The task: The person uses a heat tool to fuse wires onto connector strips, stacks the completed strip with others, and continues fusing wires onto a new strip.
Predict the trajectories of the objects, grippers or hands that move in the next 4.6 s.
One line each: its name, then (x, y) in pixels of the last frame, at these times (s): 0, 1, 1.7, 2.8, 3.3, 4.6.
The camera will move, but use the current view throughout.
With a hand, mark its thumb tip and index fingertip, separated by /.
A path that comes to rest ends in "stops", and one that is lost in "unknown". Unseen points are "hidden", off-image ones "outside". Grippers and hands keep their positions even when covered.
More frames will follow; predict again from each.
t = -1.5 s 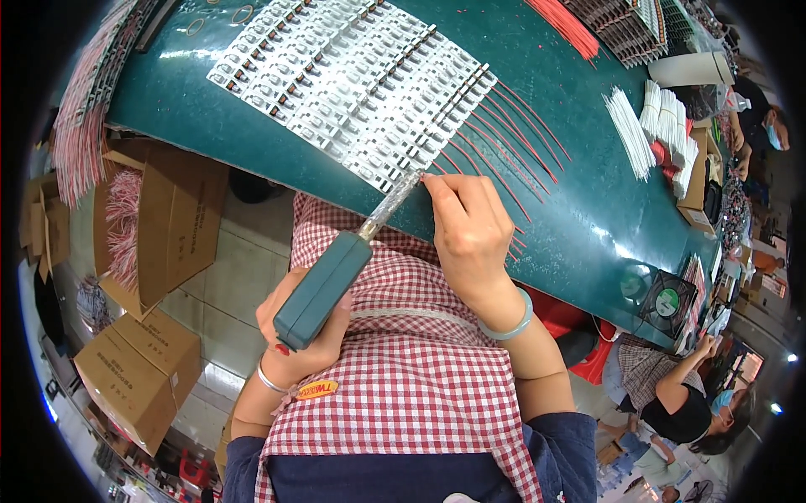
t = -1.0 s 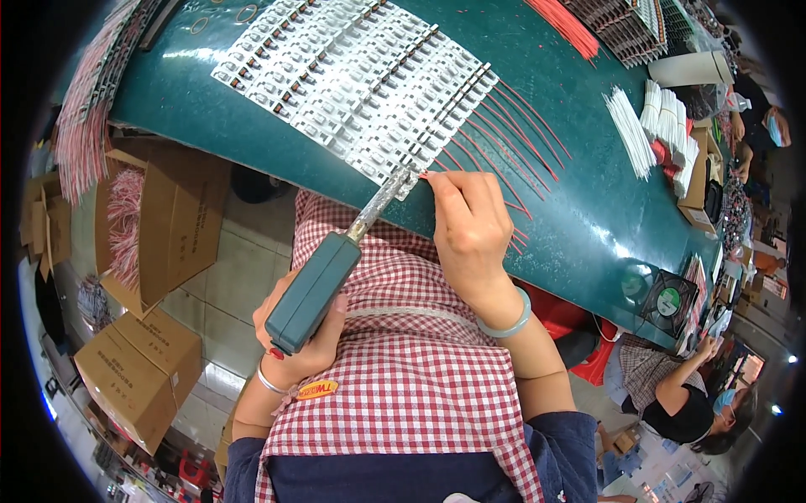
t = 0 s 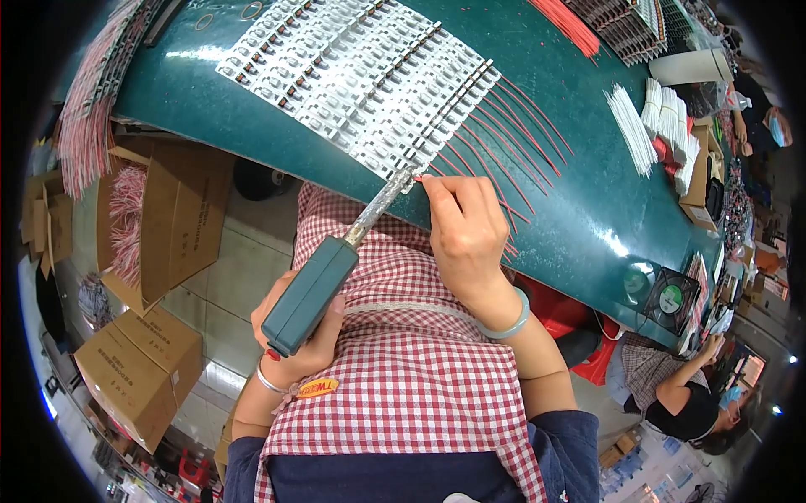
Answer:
dark green soldering gun: (315, 289) (322, 295) (313, 296) (283, 253) (303, 279) (315, 295)
red wire: (470, 215) (461, 228) (461, 229) (450, 214) stops
left hand: (334, 307)/(326, 290) (337, 310)/(329, 295) (333, 313)/(323, 295) (326, 270)/(305, 234) (337, 293)/(324, 270) (335, 310)/(326, 292)
right hand: (435, 200)/(432, 178) (430, 204)/(424, 191) (427, 203)/(426, 193) (476, 129)/(478, 123) (430, 186)/(438, 181) (430, 186)/(438, 181)

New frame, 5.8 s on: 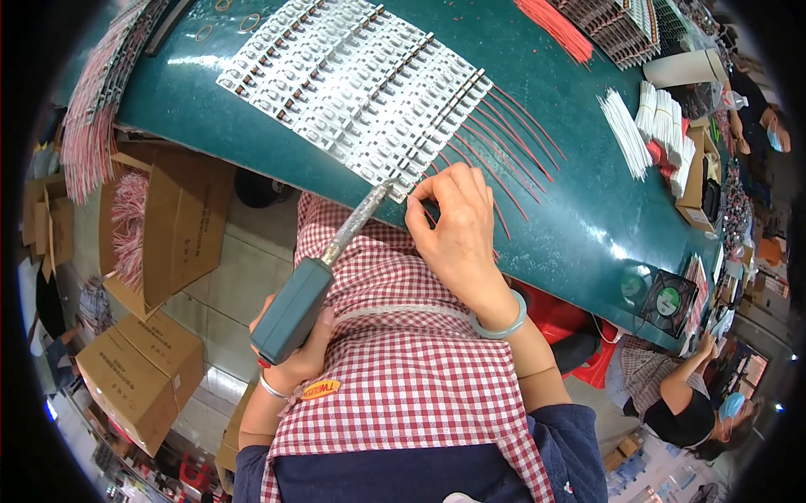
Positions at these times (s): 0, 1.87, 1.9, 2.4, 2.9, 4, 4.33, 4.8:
dark green soldering gun: (296, 304) (152, 113) (153, 115) (209, 107) (270, 106) (365, 130) (398, 143) (410, 146)
bunch of white wires: hidden hidden hidden hidden (607, 103) (536, 124) stops
left hand: (323, 315)/(312, 296) (195, 152)/(196, 154) (198, 155)/(198, 156) (261, 162)/(259, 153) (312, 174)/(281, 124) (398, 170)/(378, 135) (417, 172)/(410, 152) (422, 170)/(418, 154)
right hand: (417, 203)/(424, 202) (608, 110)/(610, 113) (610, 110)/(611, 112) (643, 117)/(639, 113) (599, 122)/(598, 126) (508, 116)/(504, 96) (508, 120)/(502, 97) (507, 124)/(504, 96)

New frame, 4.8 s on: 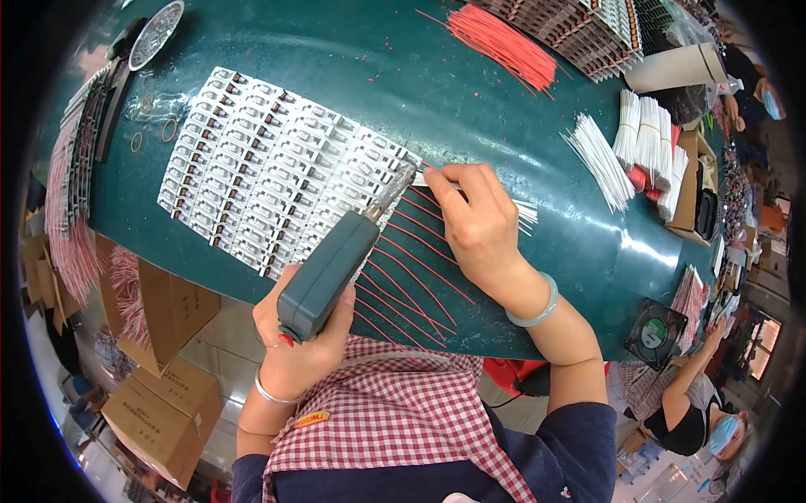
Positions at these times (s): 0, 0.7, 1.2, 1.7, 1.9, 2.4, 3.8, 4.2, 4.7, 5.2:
dark green soldering gun: (331, 269) (327, 280) (322, 290) (337, 293) (332, 295) (311, 306) (305, 320) (319, 320) (318, 324) (309, 330)
bunch of white wires: (477, 199) (477, 198) (472, 208) (472, 209) (473, 209) (476, 207) (467, 220) (457, 231) (456, 230) (454, 239)
left hand: (346, 290)/(339, 278) (342, 297)/(336, 284) (339, 308)/(330, 289) (345, 311)/(334, 299) (343, 312)/(333, 299) (333, 319)/(322, 299) (329, 331)/(317, 311) (333, 332)/(323, 318) (332, 336)/(324, 322) (327, 339)/(318, 323)
right hand: (446, 199)/(436, 171) (445, 193)/(433, 172) (436, 200)/(428, 184) (438, 202)/(428, 186) (439, 203)/(427, 185) (441, 206)/(430, 188) (431, 216)/(421, 201) (422, 224)/(414, 211) (422, 234)/(414, 210) (421, 233)/(410, 220)

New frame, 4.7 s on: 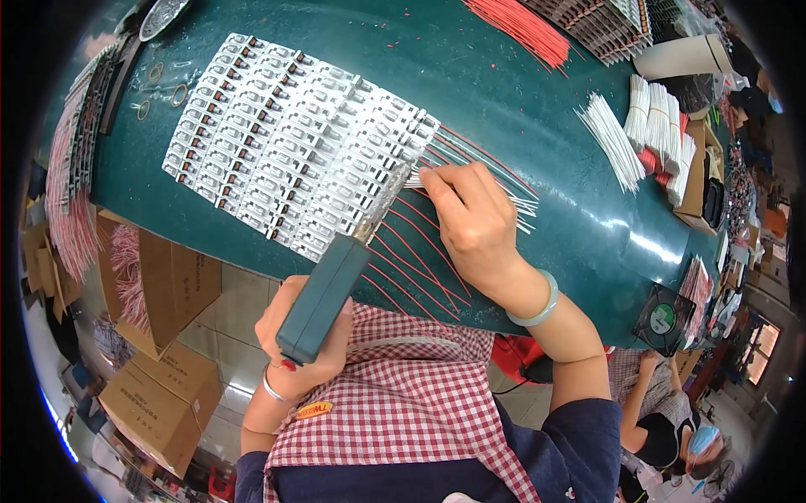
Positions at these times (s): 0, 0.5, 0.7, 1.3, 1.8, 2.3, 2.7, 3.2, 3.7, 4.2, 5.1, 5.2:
dark green soldering gun: (326, 292) (316, 298) (322, 299) (318, 305) (314, 311) (330, 311) (310, 321) (314, 321) (321, 319) (305, 329) (315, 332) (304, 339)
bunch of white wires: (474, 196) (472, 204) (469, 205) (467, 204) (461, 216) (462, 218) (460, 217) (451, 231) (452, 232) (451, 233) (444, 243) (444, 243)
left hand: (340, 306)/(333, 290) (335, 309)/(326, 291) (337, 309)/(328, 294) (335, 314)/(328, 299) (333, 319)/(321, 301) (335, 325)/(323, 306) (328, 328)/(317, 310) (328, 332)/(314, 311) (329, 331)/(318, 315) (324, 336)/(310, 319) (324, 342)/(314, 328) (322, 342)/(311, 329)
right hand: (438, 199)/(430, 173) (436, 198)/(427, 182) (431, 204)/(424, 185) (433, 202)/(421, 184) (428, 216)/(420, 195) (424, 211)/(415, 194) (423, 218)/(417, 194) (419, 224)/(409, 208) (420, 226)/(408, 205) (416, 229)/(406, 213) (408, 241)/(401, 218) (409, 240)/(402, 217)

